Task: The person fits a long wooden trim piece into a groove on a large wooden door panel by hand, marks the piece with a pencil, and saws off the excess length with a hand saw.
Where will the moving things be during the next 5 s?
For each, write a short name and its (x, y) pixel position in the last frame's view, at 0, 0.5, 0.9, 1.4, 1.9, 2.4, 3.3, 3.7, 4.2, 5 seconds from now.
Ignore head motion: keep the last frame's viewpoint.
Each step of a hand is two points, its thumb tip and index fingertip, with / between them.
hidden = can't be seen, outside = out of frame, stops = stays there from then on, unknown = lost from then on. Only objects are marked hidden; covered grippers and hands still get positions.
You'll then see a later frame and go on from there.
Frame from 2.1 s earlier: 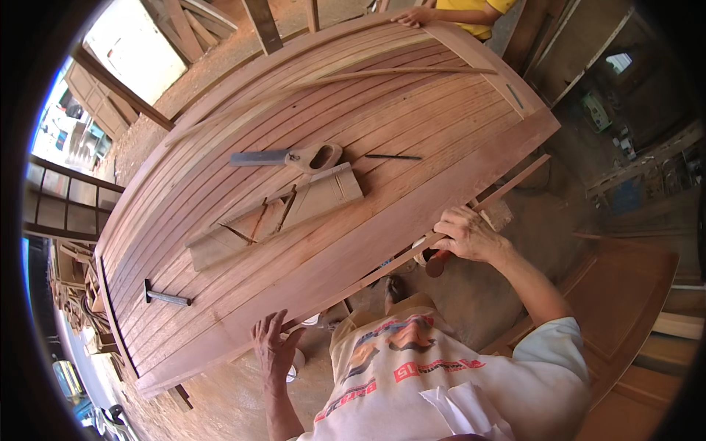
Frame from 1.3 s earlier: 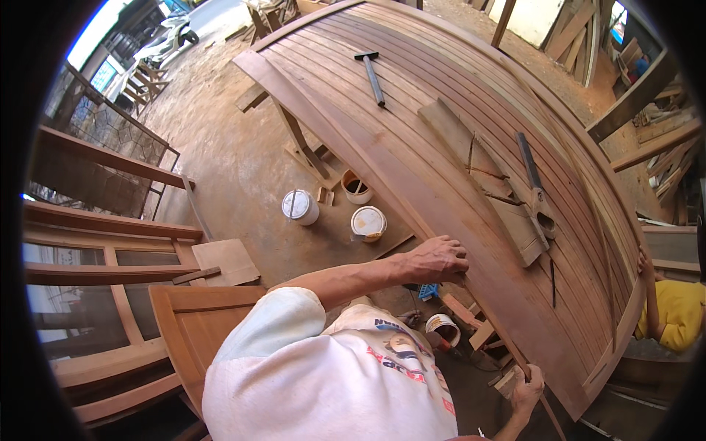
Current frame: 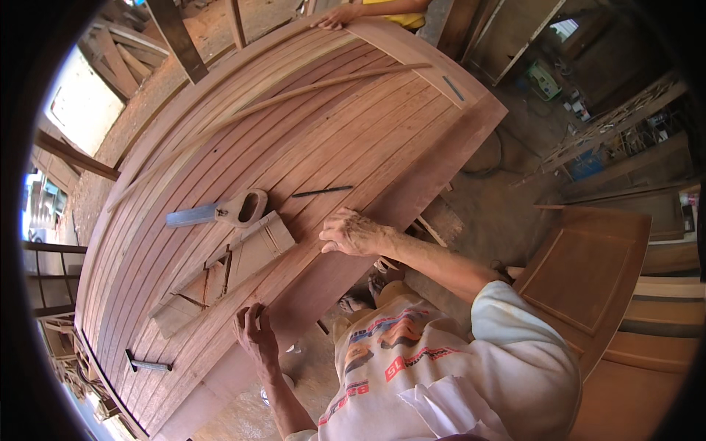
long wooden trim strip: (289, 278) (295, 269) (337, 222) (364, 185) (368, 183) (369, 185) (346, 204) (347, 208) (327, 240) (283, 289)
left hand: (264, 310)/(257, 305) (259, 308)/(254, 305) (308, 266)/(296, 258) (394, 169)/(388, 164) (391, 175)/(385, 172) (392, 177)/(385, 175) (377, 188)/(374, 182) (385, 185)/(381, 182) (401, 179)/(387, 169) (309, 267)/(297, 268)
right hand: (325, 253)/(326, 240) (336, 223)/(340, 209) (468, 111)/(465, 107) (454, 118)/(451, 113) (458, 117)/(456, 112) (457, 119)/(457, 114) (466, 116)/(464, 106) (466, 114)/(464, 108) (402, 163)/(396, 147) (395, 178)/(396, 165)

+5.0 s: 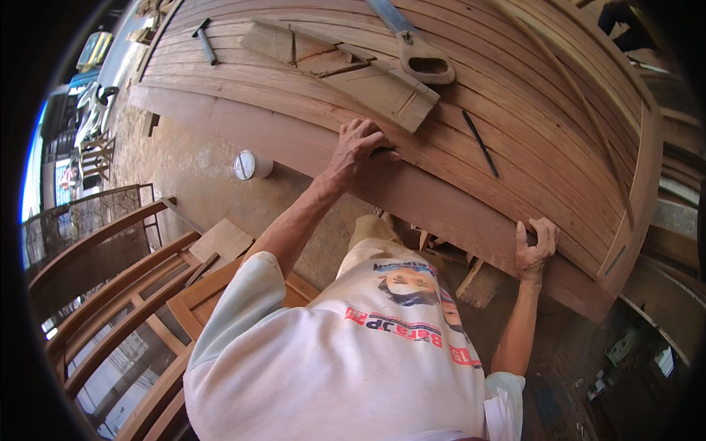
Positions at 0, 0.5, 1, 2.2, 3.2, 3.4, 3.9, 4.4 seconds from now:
long wooden trim strip: (359, 138) (357, 132) (356, 132) (325, 122) (311, 121) (300, 119) (327, 121) (327, 121)
left hand: (394, 158)/(388, 145) (402, 153)/(392, 139) (406, 149)/(393, 135) (324, 130)/(318, 119) (331, 138)/(327, 124) (324, 144)/(321, 132) (324, 154)/(322, 149) (193, 149)/(212, 144)
right hand: (518, 224)/(531, 222) (519, 215)/(534, 217) (511, 217)/(529, 213) (412, 157)/(434, 143) (422, 163)/(439, 152) (419, 165)/(439, 151) (388, 192)/(403, 179) (391, 258)/(403, 254)

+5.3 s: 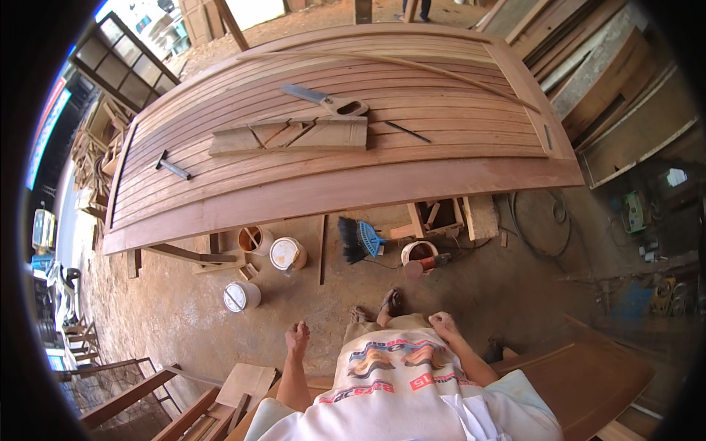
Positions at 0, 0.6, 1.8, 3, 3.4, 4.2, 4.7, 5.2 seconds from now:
long wooden trim strip: (392, 61) (392, 61) (392, 61) (405, 72) (429, 80) (561, 98) (556, 125) (527, 179)
left hand: (302, 320)/(306, 324) (386, 324)/(383, 328) (536, 145)/(533, 138) (497, 105)/(485, 109) (518, 115)/(519, 118) (597, 200)/(597, 195) (597, 184)/(589, 181) (576, 204)/(570, 202)
right hand: (429, 317)/(433, 317) (488, 340)/(487, 343) (555, 303)/(551, 308) (571, 231)/(571, 236) (575, 187)/(573, 191) (590, 106)/(579, 108) (594, 156)/(588, 154) (581, 220)/(573, 221)

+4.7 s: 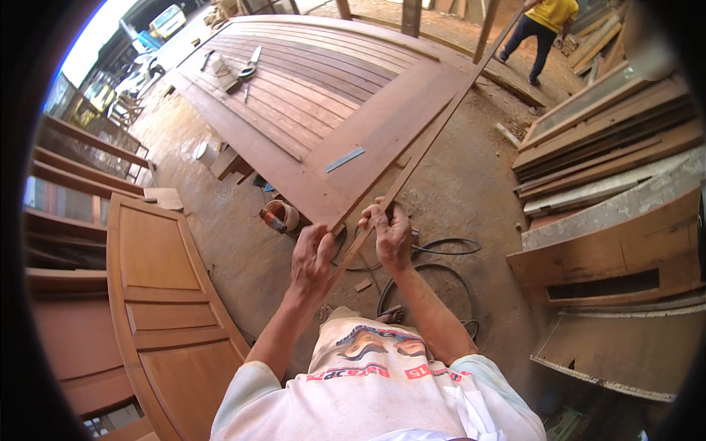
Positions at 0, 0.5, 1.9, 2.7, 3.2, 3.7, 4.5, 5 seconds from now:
long wooden trim strip: (414, 163) (252, 182) (196, 150) (157, 133) (156, 116) (174, 95) (188, 74) (198, 77)
left hand: (331, 239)/(327, 225) (273, 219)/(286, 221) (198, 213)/(201, 217) (175, 166)/(175, 165) (169, 138)/(169, 133) (177, 119)/(180, 114) (186, 91)/(190, 88) (195, 88)/(198, 80)
right hand: (376, 208)/(374, 203) (287, 257)/(287, 251) (216, 166)/(217, 169) (199, 121)/(202, 120) (194, 115)/(193, 116) (189, 102)/(189, 107) (223, 86)/(232, 91) (239, 87)/(246, 87)

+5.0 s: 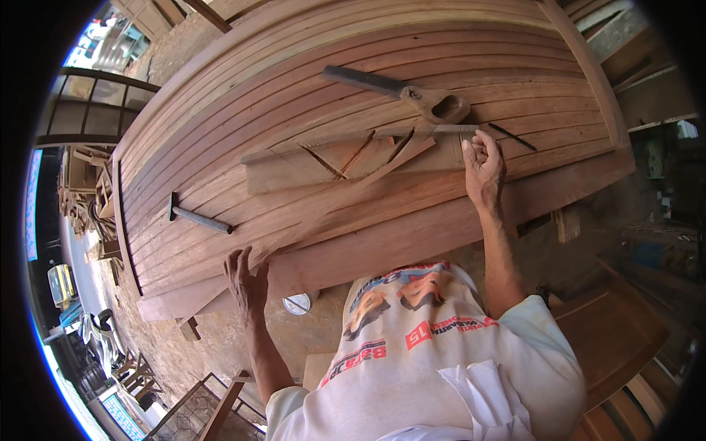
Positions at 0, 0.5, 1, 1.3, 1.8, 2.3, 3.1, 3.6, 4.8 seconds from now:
long wooden trim strip: (292, 234) (329, 223) (329, 223) (329, 223) (329, 223) (316, 244) (281, 293) (234, 308) (270, 295)
wooden miter box: (355, 158) (368, 159) (378, 162) (387, 163) (396, 160) (378, 170) (375, 170) (363, 182) (386, 242)
hand saw: (405, 93) (405, 93) (402, 91) (402, 77) (498, 100) (498, 116) (494, 120) stops
left hand: (266, 259)/(249, 246) (282, 160)/(269, 149) (311, 172)/(297, 164) (315, 170)/(303, 165) (315, 180)/(302, 173) (335, 221)/(328, 214) (289, 277)/(283, 269) (248, 312)/(246, 299) (275, 288)/(274, 278)
right hand: (465, 144)/(476, 133) (468, 132)/(470, 122) (424, 108)/(434, 98) (426, 83)/(430, 73) (505, 129)/(513, 120) (470, 144)/(462, 116) (391, 139)/(393, 114) (383, 151)/(384, 134) (483, 155)/(496, 142)

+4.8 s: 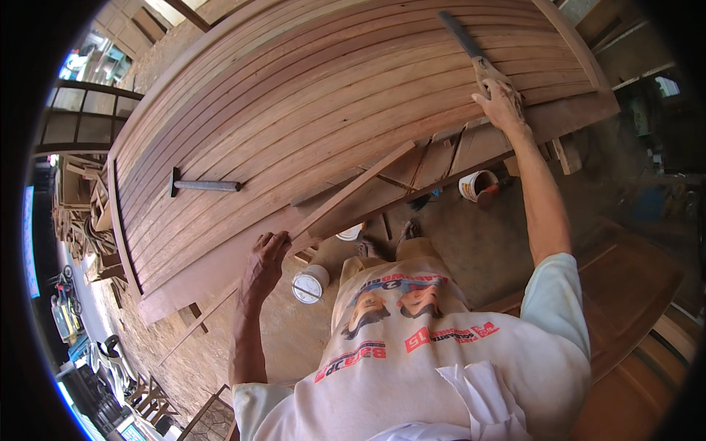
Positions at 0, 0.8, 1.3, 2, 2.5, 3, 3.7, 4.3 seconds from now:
long wooden trim strip: (287, 238) (291, 222) (287, 215) (290, 213) (293, 215) (301, 194) (296, 203) (310, 200)
hand saw: (478, 61) (474, 157) (410, 222) (406, 228) (399, 225) (398, 220) (399, 231) (420, 247)
left hand: (288, 248)/(287, 237) (296, 227)/(299, 218) (289, 214)/(289, 208) (295, 199)/(300, 175) (289, 209)/(302, 184) (415, 155)/(414, 137) (417, 154)/(428, 130) (421, 157)/(436, 144)
right hand: (477, 94)/(486, 82) (472, 209)/(483, 185) (395, 255)/(415, 237) (386, 251)/(412, 234) (369, 254)/(397, 239) (374, 255)/(402, 239) (378, 268)/(405, 253) (400, 288)/(421, 272)

